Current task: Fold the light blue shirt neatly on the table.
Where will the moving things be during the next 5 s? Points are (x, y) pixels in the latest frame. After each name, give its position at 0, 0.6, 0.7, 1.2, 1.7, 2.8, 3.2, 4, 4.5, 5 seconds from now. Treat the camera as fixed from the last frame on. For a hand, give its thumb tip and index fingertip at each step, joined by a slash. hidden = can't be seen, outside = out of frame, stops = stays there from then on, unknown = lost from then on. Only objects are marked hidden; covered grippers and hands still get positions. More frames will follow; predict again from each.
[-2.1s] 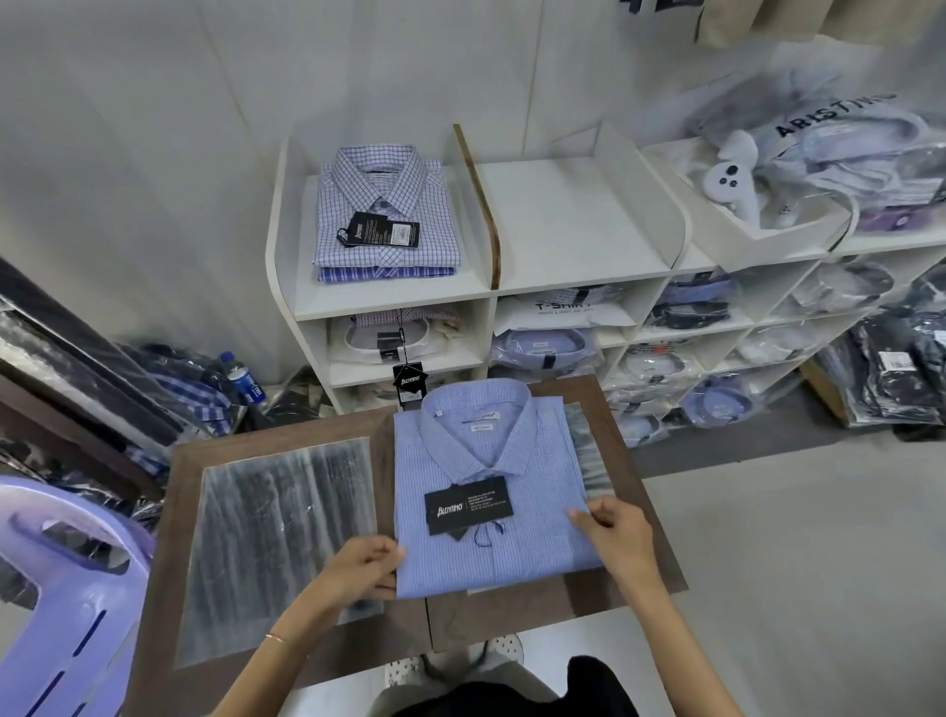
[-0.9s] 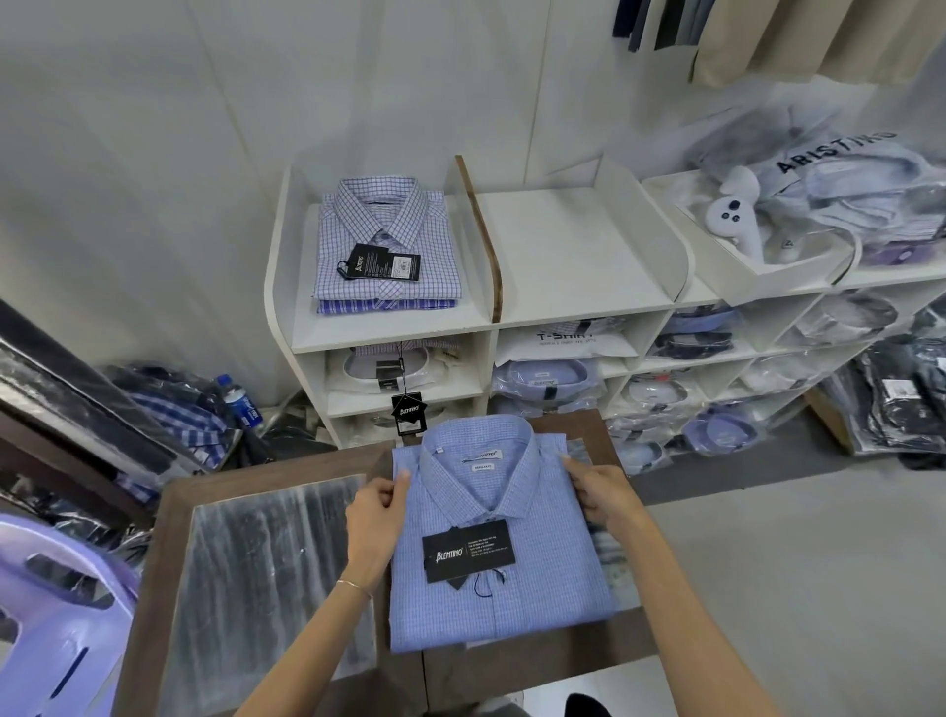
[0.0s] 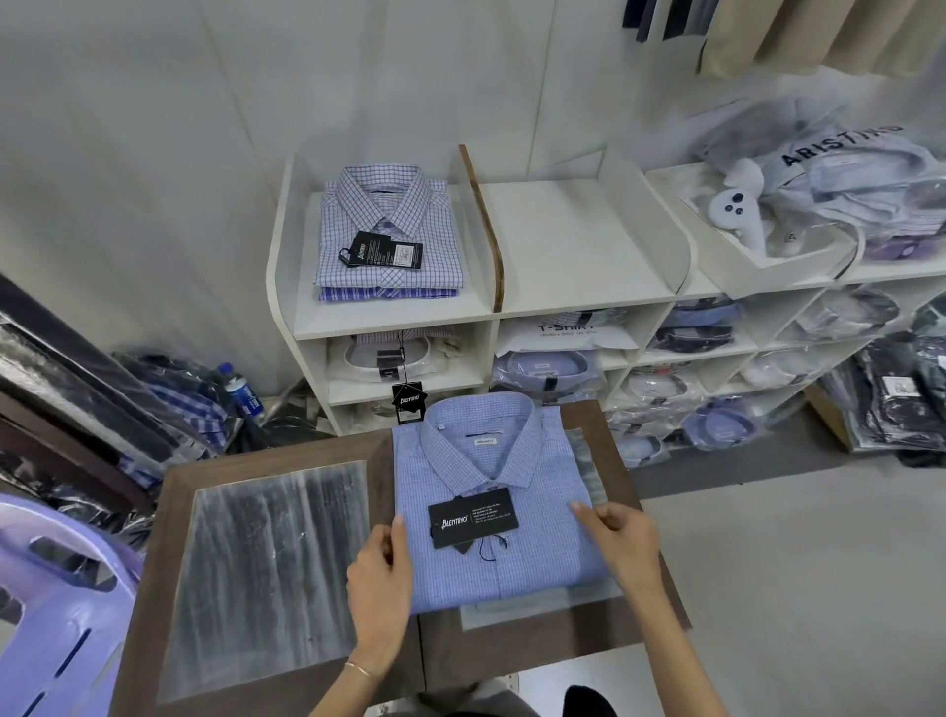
light blue dress shirt: (494, 506) (494, 531) (494, 530) (491, 526) (494, 517) (490, 518) (486, 522) (490, 523) (506, 497) (582, 372)
left hand: (402, 519)/(395, 563) (390, 536)/(394, 559) (393, 506)/(398, 527) (403, 459)/(403, 483) (397, 467)/(396, 471) (395, 515)/(390, 498) (444, 526)/(423, 478) (406, 523)/(411, 512) (422, 492)/(421, 460) (499, 365)/(494, 336)
right hand: (572, 504)/(592, 536) (581, 528)/(584, 553) (580, 500)/(582, 529) (556, 472)/(568, 478) (568, 450)/(580, 456) (587, 478)/(594, 480) (532, 514)/(550, 468) (568, 516)/(567, 519) (591, 493)/(586, 479) (666, 364)/(659, 357)

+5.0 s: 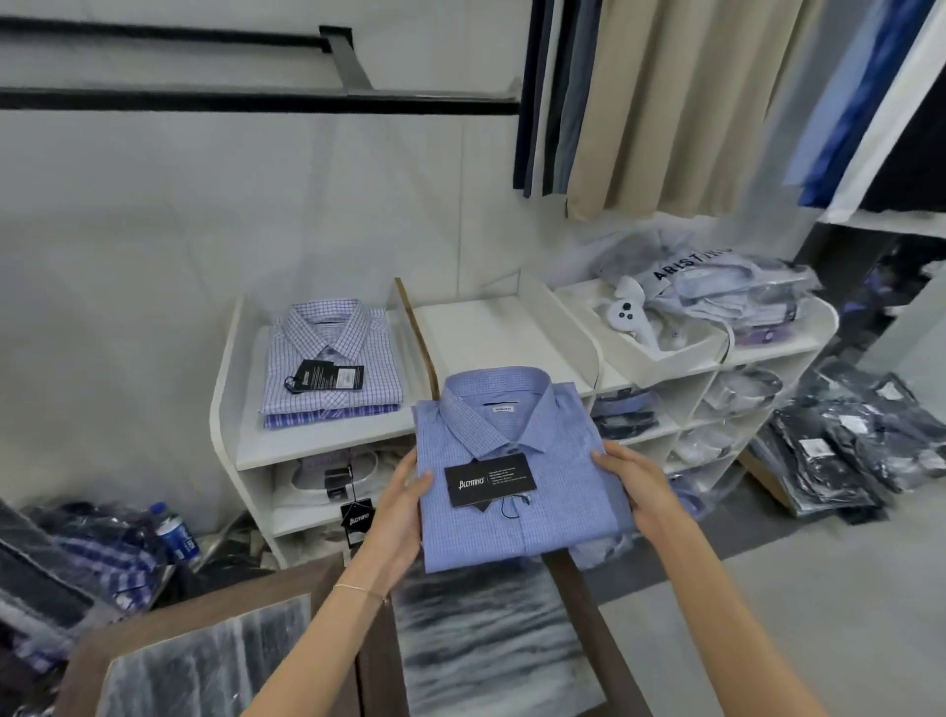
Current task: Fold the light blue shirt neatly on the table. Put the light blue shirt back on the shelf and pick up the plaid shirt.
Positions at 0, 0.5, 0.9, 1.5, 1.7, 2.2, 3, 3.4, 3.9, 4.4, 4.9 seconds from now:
light blue dress shirt: (514, 470) (516, 337) (498, 339) stops
white and blue plaid shirt: (333, 361) (333, 361) (333, 361) (333, 361) (333, 361) (337, 362) (332, 364) (333, 386) (356, 525) (366, 661) (367, 668)
left hand: (437, 472)/(432, 445) (457, 340)/(443, 308) (444, 348)/(452, 331) (447, 344)/(443, 317) (415, 301)/(408, 268) (272, 383)/(282, 383) (270, 374)/(276, 378) (294, 385)/(283, 376) (290, 534)/(283, 501) (297, 687)/(294, 648) (247, 639)/(247, 599)
right hand: (587, 454)/(581, 448) (574, 330)/(567, 326) (547, 329)/(543, 333) (544, 340)/(543, 329) (498, 307)/(495, 285) (364, 362)/(380, 352) (366, 355)/(359, 358) (376, 374)/(362, 363) (408, 517)/(396, 492) (422, 653)/(406, 623) (437, 571)/(436, 535)

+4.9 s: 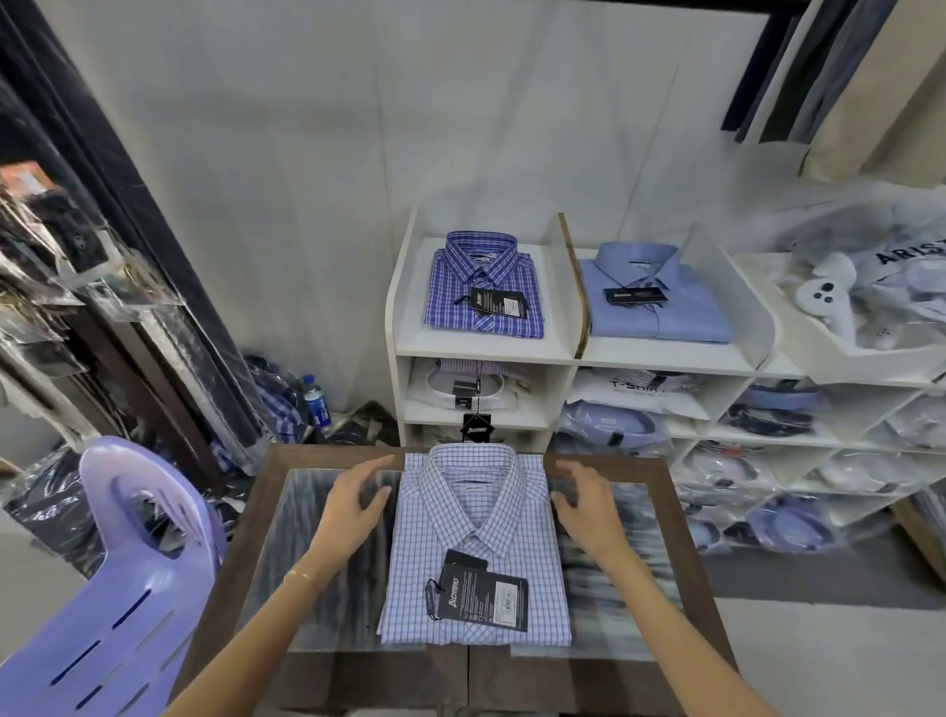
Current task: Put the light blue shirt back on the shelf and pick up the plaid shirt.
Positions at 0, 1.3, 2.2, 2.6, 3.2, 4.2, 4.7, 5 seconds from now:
white and blue plaid shirt: (476, 548) (397, 244) outside hidden (422, 556) (416, 581) (416, 596) (420, 591)
left hand: (390, 489)/(394, 459) outside unknown
right hand: (554, 492)/(558, 461) outside/(662, 22) unknown

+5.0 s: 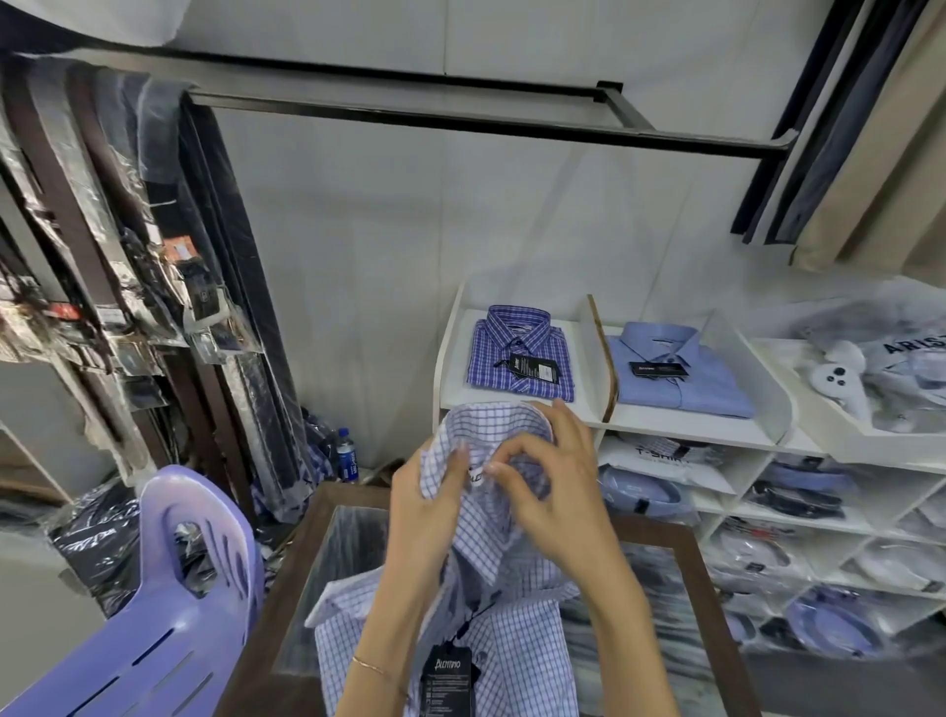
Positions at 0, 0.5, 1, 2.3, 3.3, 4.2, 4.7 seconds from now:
left hand: (464, 439)/(473, 433) (458, 435)/(464, 427) (466, 440)/(477, 434) (467, 449)/(451, 422) (462, 447)/(430, 421) (472, 464)/(490, 482) (435, 455)/(453, 471)
right hand: (484, 461)/(491, 471) (474, 457)/(485, 466) (482, 449)/(484, 458) (482, 471)/(487, 475) (478, 468)/(477, 472) (497, 457)/(495, 483) (465, 492)/(475, 487)

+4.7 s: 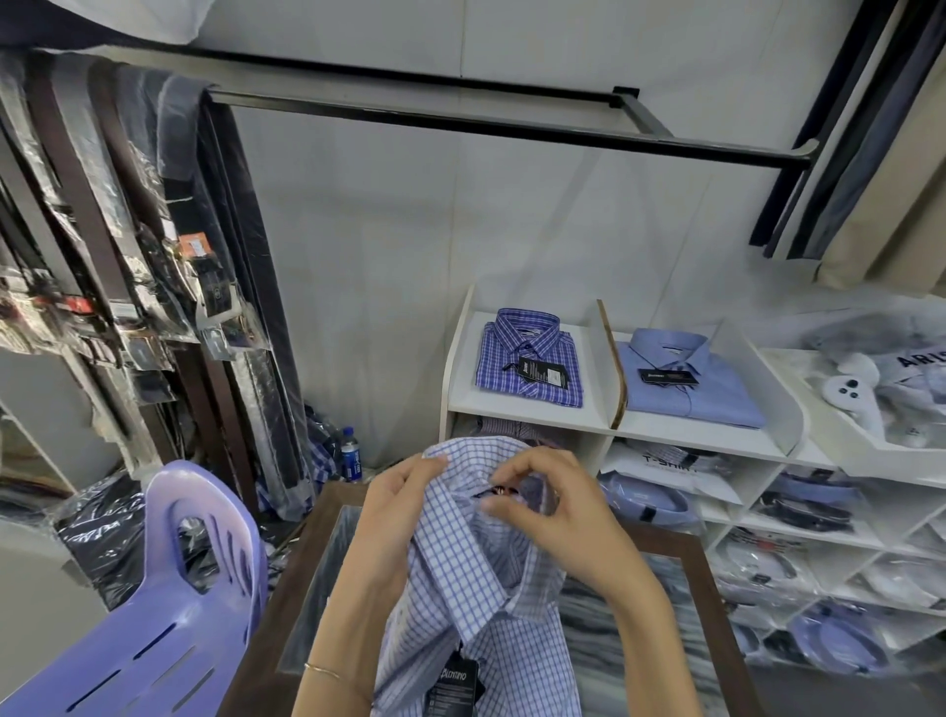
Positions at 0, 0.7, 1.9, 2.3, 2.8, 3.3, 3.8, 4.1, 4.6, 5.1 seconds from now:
white and blue plaid shirt: (476, 606) (479, 596) (475, 595) (468, 598) (466, 595) (458, 589) (451, 617) (450, 631) (450, 652) (449, 655)
left hand: (448, 459)/(465, 475) (455, 448)/(463, 404) (474, 444)/(457, 398) (489, 482)/(484, 452) (464, 476)/(459, 448) (416, 457)/(400, 433) (404, 458)/(404, 443) (390, 464)/(432, 467) (351, 470)/(418, 478) (373, 470)/(367, 515)
right hand: (479, 498)/(489, 492) (486, 459)/(487, 467) (491, 464)/(480, 465) (501, 440)/(486, 432) (487, 476)/(489, 457) (567, 448)/(567, 458) (459, 555)/(471, 556) (444, 562)/(456, 561) (471, 530)/(465, 537) (506, 487)/(491, 480)

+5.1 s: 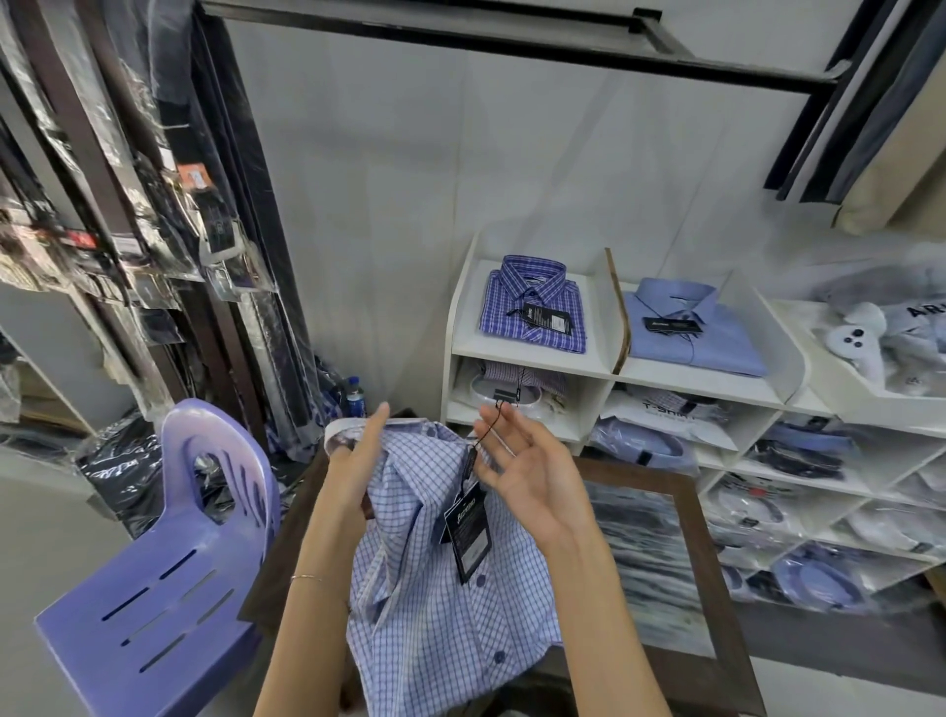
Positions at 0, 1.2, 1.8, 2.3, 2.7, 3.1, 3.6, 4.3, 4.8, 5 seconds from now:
white and blue plaid shirt: (451, 562) (462, 557) (465, 560) (463, 558) (465, 554) (468, 553) (469, 550) (464, 545) stops
left hand: (379, 396)/(373, 445) (443, 399)/(471, 405) (431, 389)/(470, 407) (467, 426)/(488, 436) (470, 423)/(486, 426) (472, 417)/(484, 414) (468, 413)/(482, 409) (463, 408)/(476, 414) (479, 413)/(481, 407) (449, 402)/(461, 401)
right hand: (507, 411)/(493, 405) (473, 426)/(475, 412) (467, 431)/(466, 418) (509, 403)/(510, 393) (506, 397)/(514, 380) (452, 440)/(478, 375) (482, 432)/(484, 387) (521, 423)/(489, 409) (467, 445)/(481, 390) (491, 427)/(485, 394)

